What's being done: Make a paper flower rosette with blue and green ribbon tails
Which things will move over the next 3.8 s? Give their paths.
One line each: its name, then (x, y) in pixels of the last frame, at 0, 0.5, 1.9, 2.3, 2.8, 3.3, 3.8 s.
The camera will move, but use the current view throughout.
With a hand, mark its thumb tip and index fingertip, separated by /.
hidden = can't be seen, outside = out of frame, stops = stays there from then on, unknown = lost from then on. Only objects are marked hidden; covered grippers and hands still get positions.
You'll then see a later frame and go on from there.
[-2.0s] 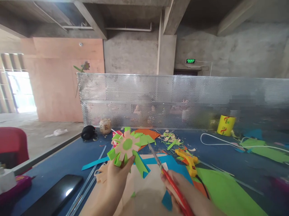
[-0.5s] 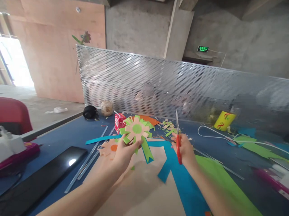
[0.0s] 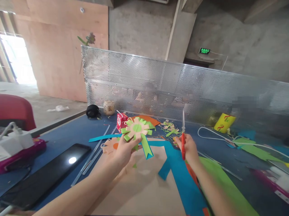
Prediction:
green and peach paper flower rosette with ribbon tail: (137, 128) (137, 125) (159, 136) (158, 133) (149, 135) (143, 128) (139, 126)
scissors with red and yellow handles: (183, 135) (160, 141) (181, 138) (180, 138) (175, 139) (169, 142) (170, 144)
left hand: (142, 137)/(136, 129) (142, 136)/(137, 125) (155, 155)/(160, 150) (144, 138)/(157, 140) (154, 148)/(153, 141) (151, 144)/(149, 133) (148, 143)/(145, 132)
right hand: (173, 136)/(178, 137) (145, 148)/(154, 144) (164, 137)/(167, 138) (161, 138)/(163, 136) (157, 144)/(165, 143) (153, 153)/(158, 149) (153, 155)/(158, 150)

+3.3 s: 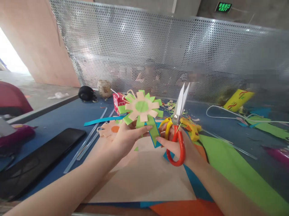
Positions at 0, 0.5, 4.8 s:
green and peach paper flower rosette with ribbon tail: (142, 107) (136, 105) (100, 72)
scissors with red and yellow handles: (177, 123) (177, 125) (163, 139)
left hand: (153, 126)/(150, 112) (149, 124)/(145, 111) (125, 91)/(113, 82)
right hand: (155, 136)/(161, 131) (156, 138)/(162, 132) (158, 141)/(160, 155)

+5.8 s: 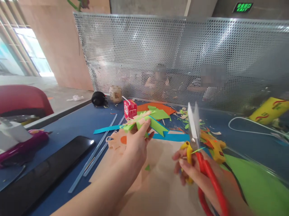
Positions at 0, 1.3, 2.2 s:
green and peach paper flower rosette with ribbon tail: (140, 120) (161, 154) (168, 176)
scissors with red and yellow handles: (197, 153) (209, 127) (223, 128)
left hand: (152, 119)/(147, 117) (147, 121)/(168, 130) (183, 160)/(168, 160)
right hand: (178, 156)/(180, 160) (192, 137)/(200, 132) (197, 140)/(202, 134)

